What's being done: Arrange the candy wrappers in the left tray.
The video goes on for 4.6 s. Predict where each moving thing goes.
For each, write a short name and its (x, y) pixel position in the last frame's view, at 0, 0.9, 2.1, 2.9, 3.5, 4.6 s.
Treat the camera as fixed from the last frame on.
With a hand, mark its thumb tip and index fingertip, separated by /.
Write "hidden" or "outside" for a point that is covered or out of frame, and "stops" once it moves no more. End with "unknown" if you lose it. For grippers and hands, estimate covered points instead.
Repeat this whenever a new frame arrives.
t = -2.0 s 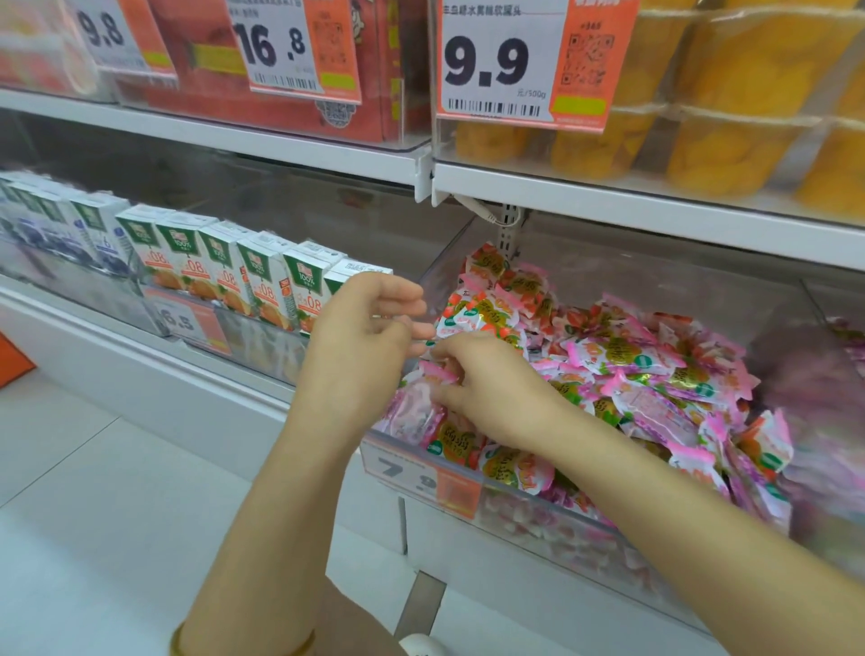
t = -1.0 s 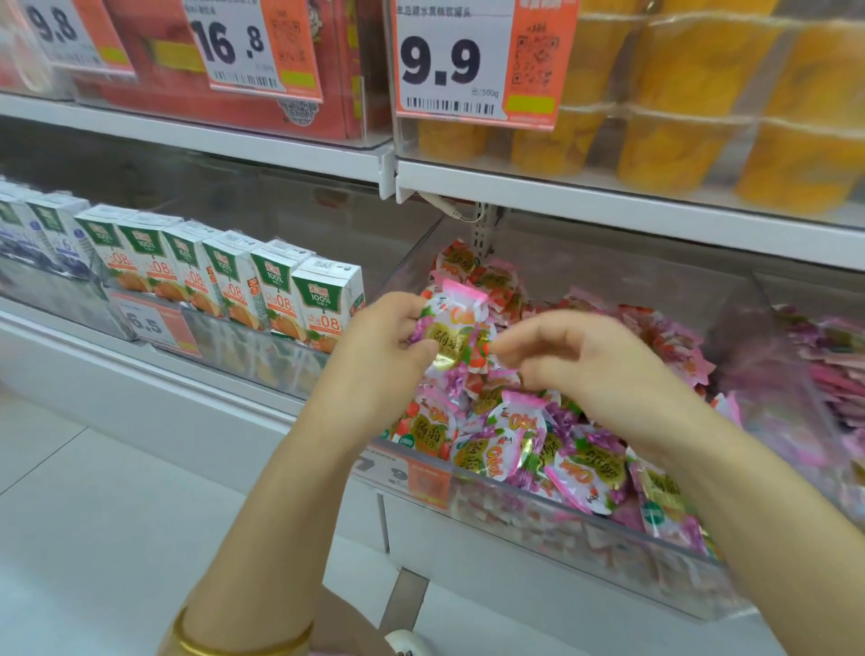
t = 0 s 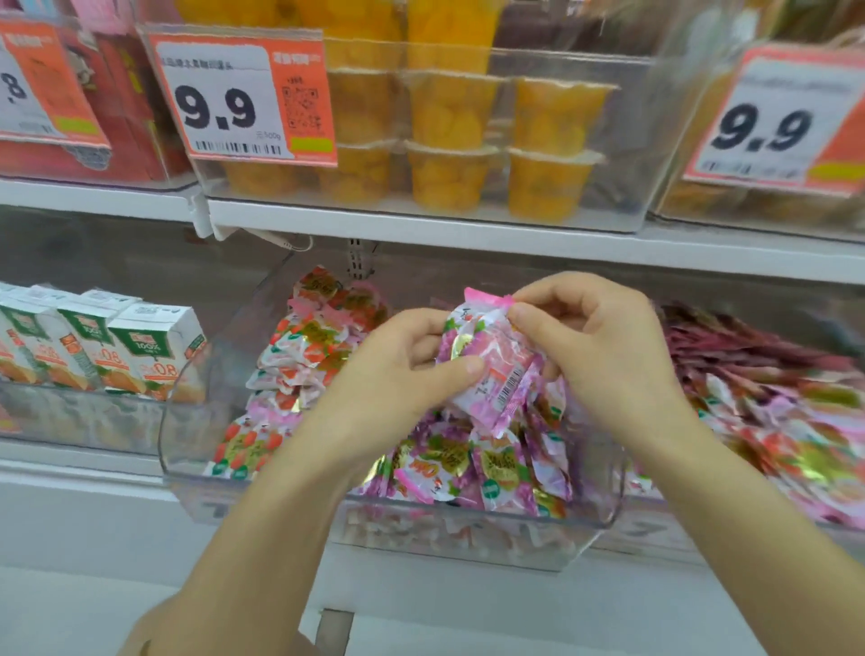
purple grape jelly pouch: (466, 322) (696, 339) (639, 421) hidden hidden hidden
purple grape jelly pouch: (497, 372) (749, 389) (677, 417) (637, 389) stops
left hand: (485, 364)/(487, 328) (686, 352)/(697, 336) (612, 355)/(648, 342) (606, 351)/(639, 335) (617, 362)/(649, 350) (619, 366)/(655, 356)
right hand: (516, 303)/(512, 307) (758, 357)/(780, 365) (653, 380)/(673, 383) (643, 355)/(635, 331) (685, 412)/(670, 388) (681, 458)/(654, 408)

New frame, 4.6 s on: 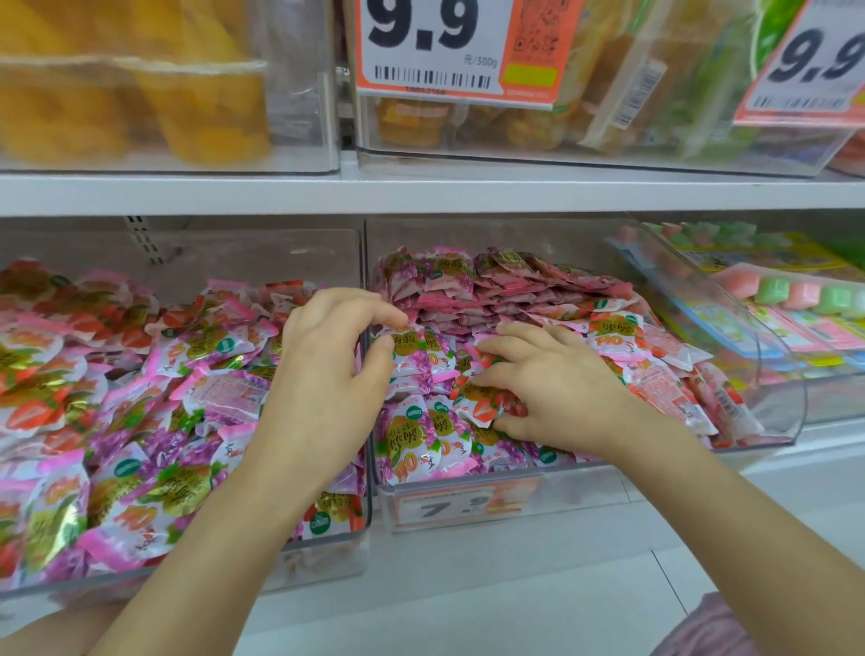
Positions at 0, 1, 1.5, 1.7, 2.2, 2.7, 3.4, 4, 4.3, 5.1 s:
red strawberry jelly pouch: (484, 392) (484, 293) (378, 314) (389, 325) (283, 330) outside hidden hidden hidden hidden
red strawberry jelly pouch: hidden hidden (428, 307) (428, 273) (402, 325) (63, 409) hidden hidden hidden hidden
purple grape jelly pouch: hidden hidden hidden hidden (59, 523) (59, 523) (50, 513) (42, 505) (43, 388) outside
left hand: (383, 337)/(412, 320) (402, 286)/(407, 262) (391, 330)/(355, 252) (385, 330)/(356, 256) (323, 329)/(300, 295) outside outside outside (19, 391)/(22, 361) outside
right hand: (484, 415)/(461, 367) (492, 306)/(466, 278) (437, 303)/(446, 226) (426, 300)/(408, 269) (403, 327)/(407, 299) (33, 377)/(39, 327) outside (4, 490)/(30, 453) (29, 341)/(27, 344) (146, 360)/(106, 366)

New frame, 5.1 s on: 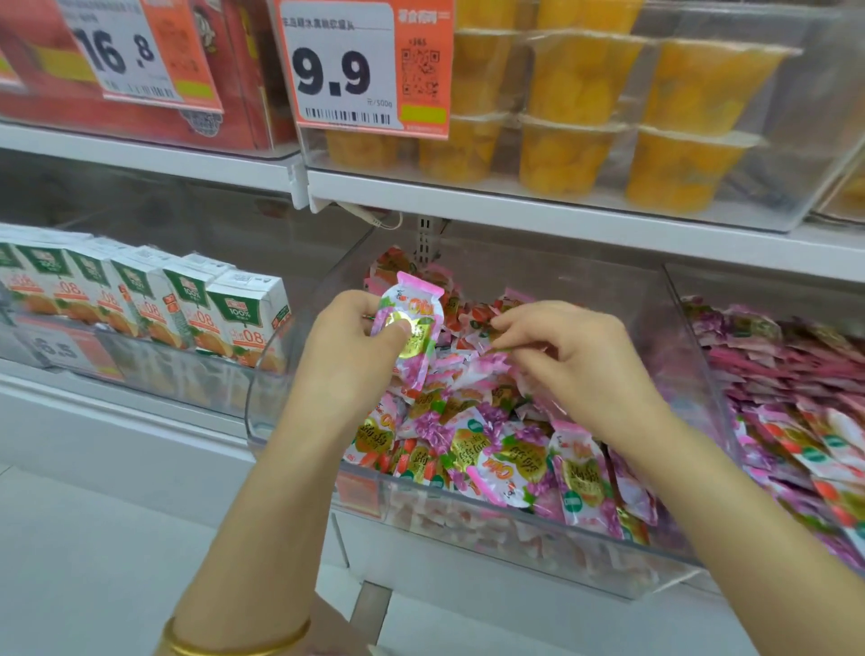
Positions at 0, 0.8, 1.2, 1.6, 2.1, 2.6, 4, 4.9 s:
purple grape jelly pouch: (409, 329) (841, 401) (726, 489) (704, 483) hidden hidden hidden hidden
purple grape jelly pouch: (473, 372) outside (776, 509) (769, 506) hidden hidden hidden hidden
pair of purple grape jelly pouches: hidden hidden hidden hidden (589, 489) (585, 482) (779, 425) (738, 489)
left hand: (407, 311)/(404, 308) (846, 407)/outside (745, 387)/(797, 358) (753, 384)/(804, 364) (493, 327)/(522, 304) (478, 359)/(502, 353) (747, 433)/(737, 343) (649, 345)/(685, 323)
right hand: (517, 347)/(497, 345) outside (726, 447)/(788, 464) (740, 461)/(762, 433) (546, 440)/(532, 397) (539, 457)/(543, 440) (773, 393)/(748, 383) (708, 465)/(693, 453)

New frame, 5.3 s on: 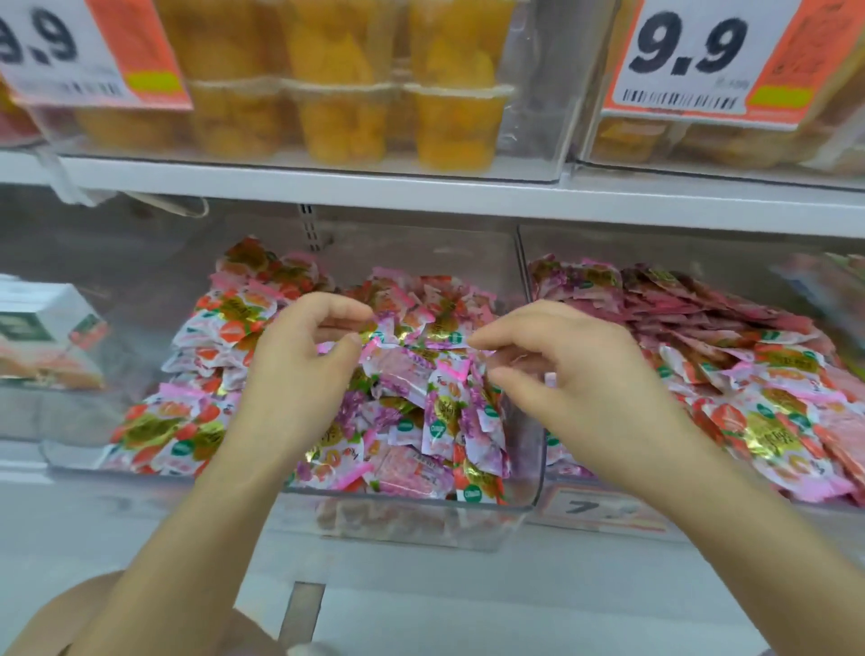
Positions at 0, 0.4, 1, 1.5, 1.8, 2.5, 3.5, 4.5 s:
purple grape jelly pouch: (447, 408) (410, 400) (364, 391) (369, 321) (216, 288) (311, 315) (629, 360) (566, 428)
purple grape jelly pouch: hidden hidden hidden hidden (391, 356) (356, 303) (680, 372) (620, 436)
left hand: (358, 330)/(378, 310) (312, 328)/(330, 306) (278, 310)/(292, 289) (371, 328)/(371, 344) (231, 286)/(213, 314) (314, 318)/(322, 307) (523, 330)/(538, 293) (548, 339)/(582, 310)
right hand: (492, 366)/(459, 334) (381, 413)/(428, 373) (380, 388)/(379, 380) (380, 344)/(369, 326) (390, 314)/(372, 294) (364, 279)/(369, 291) (633, 340)/(638, 335) (581, 408)/(561, 374)

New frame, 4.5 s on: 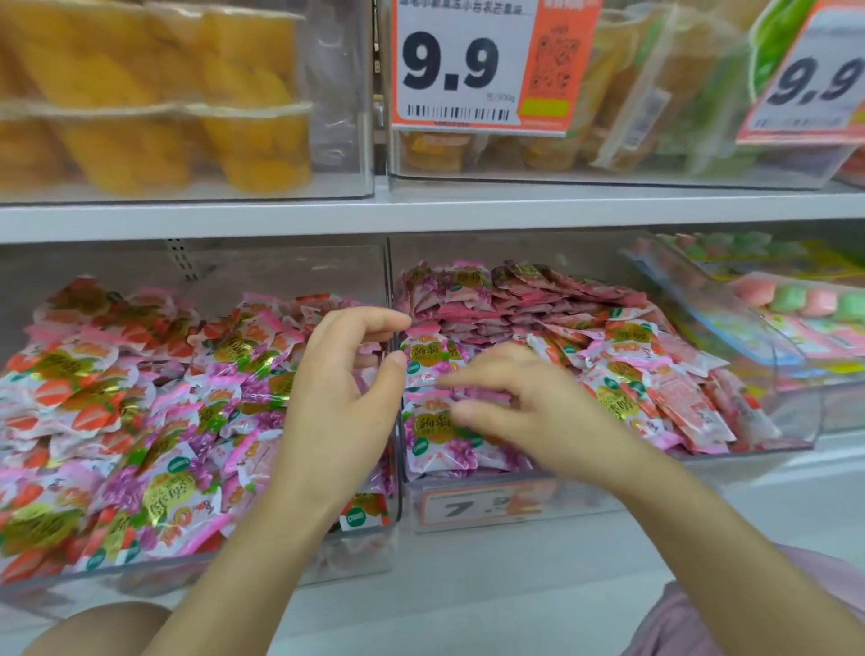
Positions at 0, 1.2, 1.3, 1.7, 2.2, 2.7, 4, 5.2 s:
red strawberry jelly pouch: hidden (534, 342) (540, 345) (532, 364) (517, 316) (274, 337) (24, 502) (43, 523)
left hand: (399, 351)/(418, 320) (433, 371)/(461, 347) (437, 370)/(466, 345) (439, 370)/(468, 350) (470, 348)/(469, 288) (236, 325)/(245, 293) outside outside
right hand: (443, 413)/(426, 381) (566, 344)/(553, 341) (581, 328)/(559, 322) (583, 347)/(552, 325) (564, 282)/(553, 264) (292, 373)/(240, 326) outside/(38, 445) (129, 526)/(142, 431)

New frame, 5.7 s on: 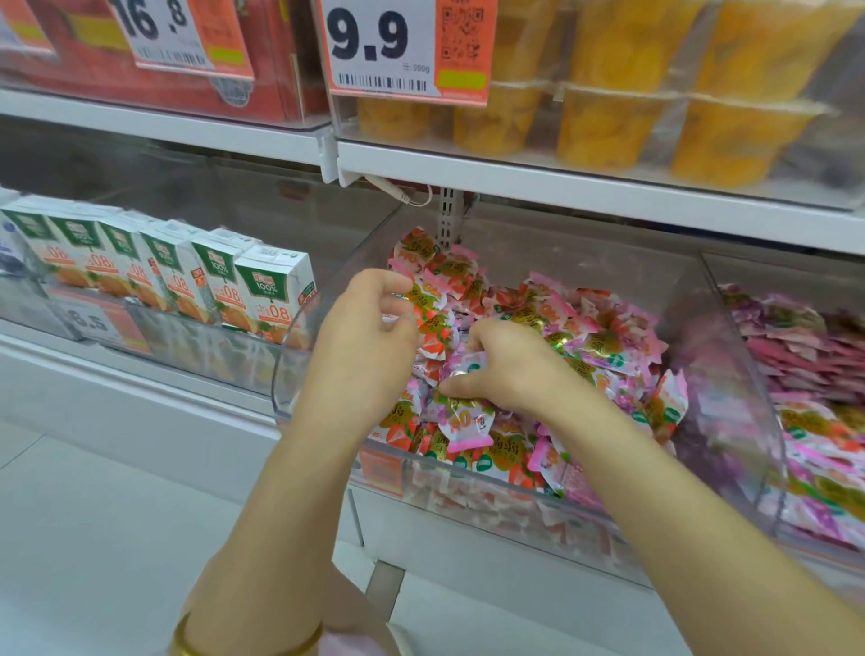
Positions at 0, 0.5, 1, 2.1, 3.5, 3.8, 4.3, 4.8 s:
purple grape jelly pouch: (450, 377) (443, 346) (648, 347) outside (827, 476) outside stops
purple grape jelly pouch: (465, 403) (482, 389) (781, 361) outside hidden outside stops
red strawberry jelly pouch: hidden hidden hidden hidden hidden outside (804, 420) outside
left hand: (401, 308)/(413, 273) (422, 311)/(433, 277) (649, 344)/(652, 346) (785, 351)/(812, 311) (766, 356)/(787, 311) (797, 360)/(840, 319) (797, 375)/(852, 346) outside
right hand: (434, 382)/(472, 359) (451, 362)/(487, 341) (723, 321)/(782, 305) outside (751, 420)/(769, 387) outside (805, 413)/(842, 388) outside

